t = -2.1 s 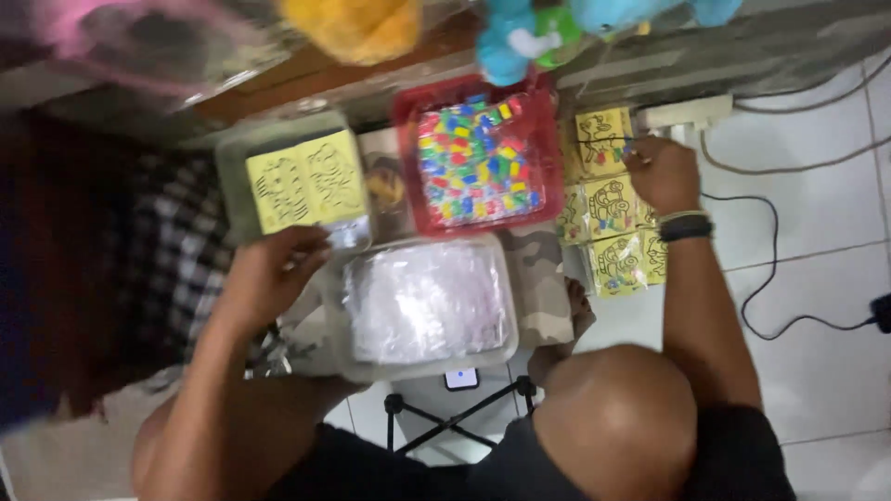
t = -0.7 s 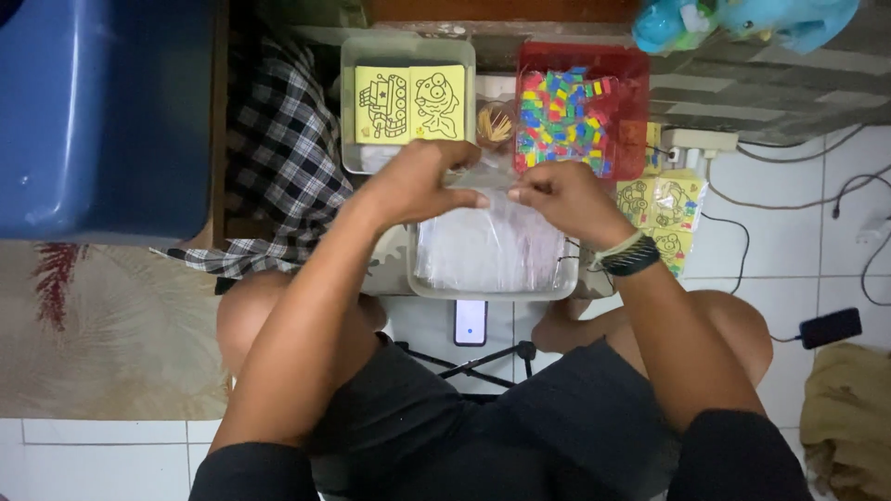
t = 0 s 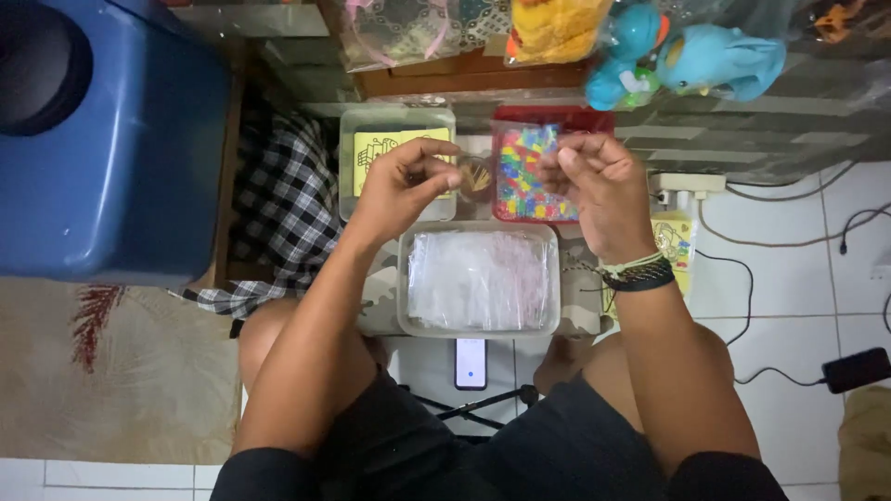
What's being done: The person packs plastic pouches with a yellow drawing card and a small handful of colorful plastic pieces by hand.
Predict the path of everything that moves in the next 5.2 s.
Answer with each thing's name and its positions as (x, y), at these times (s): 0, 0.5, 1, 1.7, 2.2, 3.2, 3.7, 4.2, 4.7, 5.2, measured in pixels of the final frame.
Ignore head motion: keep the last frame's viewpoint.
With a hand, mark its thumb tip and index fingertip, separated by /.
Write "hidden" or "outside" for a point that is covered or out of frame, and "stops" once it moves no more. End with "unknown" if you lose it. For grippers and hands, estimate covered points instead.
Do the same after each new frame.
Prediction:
clear plastic pouch: (498, 161) (491, 214) (489, 175) (476, 174) (374, 109) (358, 111) (370, 111) (362, 105) (380, 107) (455, 199)
yellow card with tank drawing: (374, 157) (374, 157) (374, 157) (374, 157) (374, 157) hidden hidden hidden (509, 175) (558, 122)
left hand: (462, 183)/(461, 149) (492, 230)/(496, 212) (479, 194)/(483, 183) (468, 194)/(473, 176) (372, 141)/(368, 135) (353, 140)/(349, 127) (364, 143)/(360, 131) (357, 137)/(351, 128) (375, 135)/(371, 116) (454, 185)/(456, 165)
right hand: (563, 153)/(561, 142) (492, 205)/(484, 196) (506, 183)/(509, 152) (507, 170)/(506, 158) (410, 197)/(404, 185) (417, 212)/(397, 192) (378, 182)/(360, 168) (398, 172)/(382, 163) (534, 170)/(532, 147) (601, 118)/(604, 124)

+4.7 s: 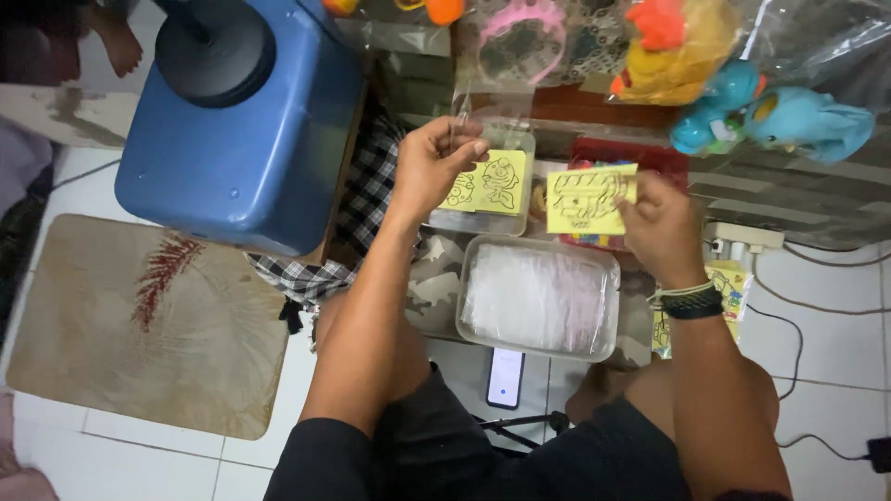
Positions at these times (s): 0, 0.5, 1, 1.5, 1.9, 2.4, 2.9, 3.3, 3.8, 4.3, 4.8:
clear plastic pouch: (490, 122) (539, 214) (551, 226) (553, 233) (559, 238) (562, 227) (554, 215) (561, 218) (559, 225) (555, 197) (540, 179)
yellow card with tank drawing: (590, 199) (680, 154) (653, 168) (642, 181) (646, 188) (635, 205) (598, 204) (583, 218) (578, 228) (570, 205) (552, 191)
left hand: (482, 146)/(479, 129) (541, 200)/(544, 183) (550, 218)/(558, 199) (561, 223)/(566, 208) (563, 226)/(569, 214) (553, 231)/(554, 221) (540, 215)/(540, 207) (542, 212)/(539, 208) (568, 211)/(576, 194) (546, 203)/(538, 204) (540, 189)/(539, 171)
right hand: (616, 197)/(617, 176) (694, 157)/(697, 162) (667, 164)/(666, 165) (656, 171)/(652, 169) (657, 169)/(647, 166) (635, 177)/(626, 167) (615, 184)/(624, 183) (594, 203)/(597, 192) (577, 217)/(585, 209) (639, 174)/(637, 169) (612, 232)/(611, 222)

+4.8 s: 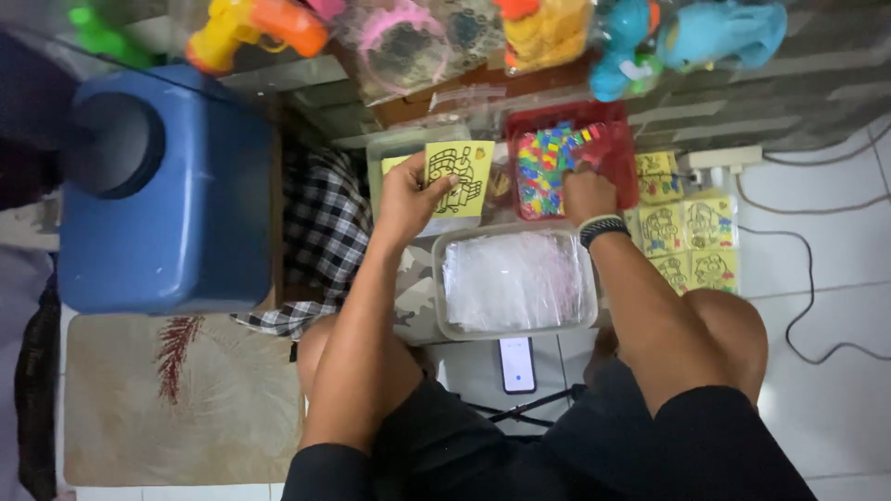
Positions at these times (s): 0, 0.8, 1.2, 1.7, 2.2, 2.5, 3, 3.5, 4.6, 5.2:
clear plastic pouch: (459, 167) (472, 175) (491, 188) (498, 192) (497, 188) (496, 184) (499, 185) (454, 154) (435, 146) (433, 148)
yellow card with tank drawing: (458, 178) (470, 179) (488, 194) (491, 198) (490, 196) (493, 190) (495, 191) (454, 163) (434, 156) (432, 157)
small bunch of colorful plastic pieces: hidden (590, 111) (553, 139) (525, 162) (524, 178) (520, 176) (499, 187) (458, 159) (439, 152) (436, 154)
left hand: (461, 176)/(456, 159) (459, 185)/(456, 177) (475, 201)/(471, 192) (481, 204)/(475, 198) (481, 201)/(478, 191) (493, 194)/(491, 183) (496, 195)/(492, 185) (448, 166)/(443, 151) (429, 156)/(427, 141) (430, 157)/(426, 148)
right hand: (572, 193)/(569, 183) (586, 112)/(588, 99) (555, 135)/(557, 127) (525, 165)/(526, 155) (522, 157)/(523, 150) (524, 158)/(524, 153) (525, 153)/(527, 153) (521, 197)/(521, 185) (498, 197)/(498, 190) (494, 176)/(496, 173)

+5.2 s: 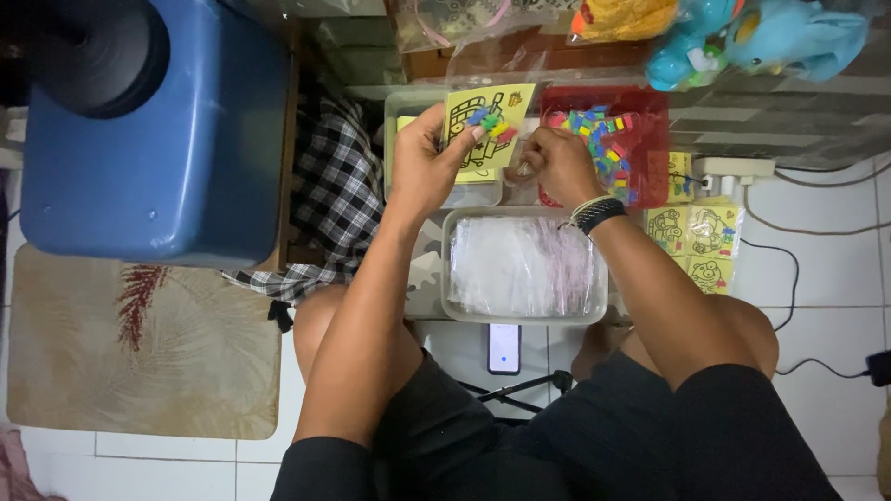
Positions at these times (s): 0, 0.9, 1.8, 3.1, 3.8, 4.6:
clear plastic pouch: (489, 117) (507, 126) (546, 189) (587, 223) (561, 149) (545, 132)
yellow card with tank drawing: (486, 127) (503, 136) (542, 196) (581, 236) (561, 153) (545, 135)
small bunch of colorful plastic pieces: (491, 124) (505, 136) (545, 198) (591, 233) (573, 192) (556, 155)
thin wooden stick: (525, 166) (641, 118) (598, 176) hidden hidden hidden
left hand: (484, 127)/(481, 116) (491, 143)/(485, 139) (518, 205)/(515, 195) (588, 237)/(586, 219) (564, 121)/(562, 118) (524, 104)/(507, 25)
right hand: (525, 155)/(528, 152) (681, 102)/(679, 111) (600, 164)/(605, 163) (675, 204)/(731, 119) (570, 127)/(573, 116) (594, 94)/(585, 105)

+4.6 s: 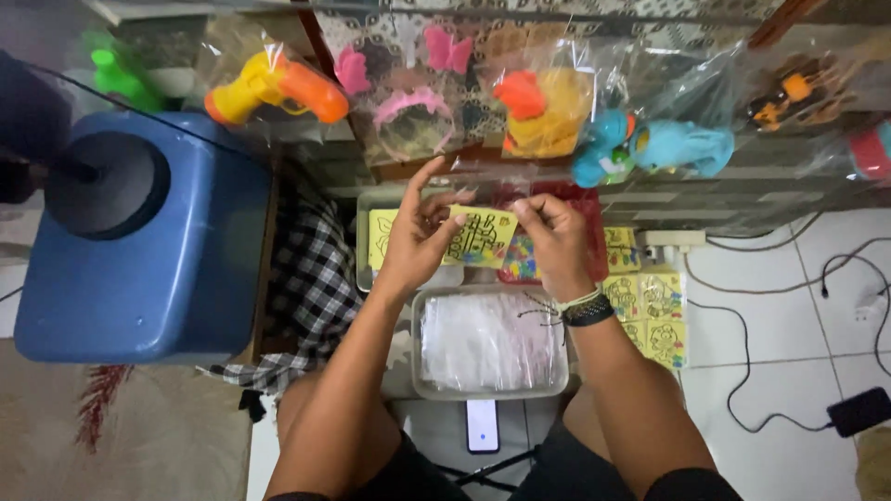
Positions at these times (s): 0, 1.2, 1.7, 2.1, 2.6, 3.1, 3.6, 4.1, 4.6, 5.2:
clear plastic pouch: (480, 234) (480, 240) (484, 238) (479, 231) (498, 227) (609, 240) (704, 283) (665, 340) stops
yellow card with tank drawing: (480, 237) (480, 240) (484, 238) (479, 231) (498, 227) (609, 240) (704, 283) (665, 340) stops
small bunch of colorful plastic pieces: (491, 252) (488, 256) (488, 251) (483, 254) (506, 250) (631, 259) (719, 303) (678, 352) (666, 354) (666, 354)
left hand: (460, 214)/(441, 158) (460, 222)/(466, 210) (462, 224)/(464, 215) (455, 217)/(449, 219) (455, 211)/(455, 208) (438, 206)/(431, 228) (458, 234)/(455, 239) (454, 251)/(453, 257) (470, 258)/(466, 258) (464, 266)/(463, 253)
right hand: (517, 203)/(511, 211) (499, 223)/(498, 209) (503, 223)/(506, 220) (498, 230)/(503, 214) (522, 213)/(529, 216) (633, 229)/(643, 239) (729, 277)/(742, 296) (685, 336)/(681, 339) (705, 310)/(696, 307) (497, 332)/(492, 316)

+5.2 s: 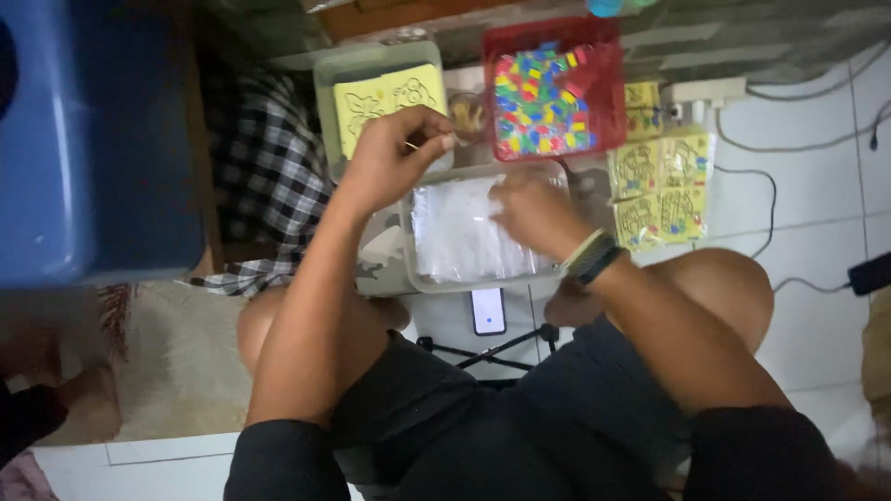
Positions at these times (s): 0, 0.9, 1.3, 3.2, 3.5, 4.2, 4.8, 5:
clear plastic pouch: (487, 209) (470, 171) (479, 113) (339, 45) outside (406, 89) (454, 128) (459, 140)
yellow card with fish drawing: (362, 114) (362, 114) (362, 114) hidden (456, 106) (551, 42) (535, 48) (520, 59)
left hand: (451, 142)/(448, 126) (471, 184)/(478, 151) (470, 133)/(477, 103) (340, 73)/(336, 67) (326, 52)/(319, 41) (417, 102)/(415, 83) (459, 140)/(462, 120) (458, 143)/(461, 123)
right hand: (498, 220)/(492, 202) (481, 173)/(476, 176) (493, 98)/(492, 87) (331, 94)/(311, 98) (410, 104)/(410, 102) (590, 18)/(597, 15) (599, 19)/(599, 26) (583, 29)/(580, 34)

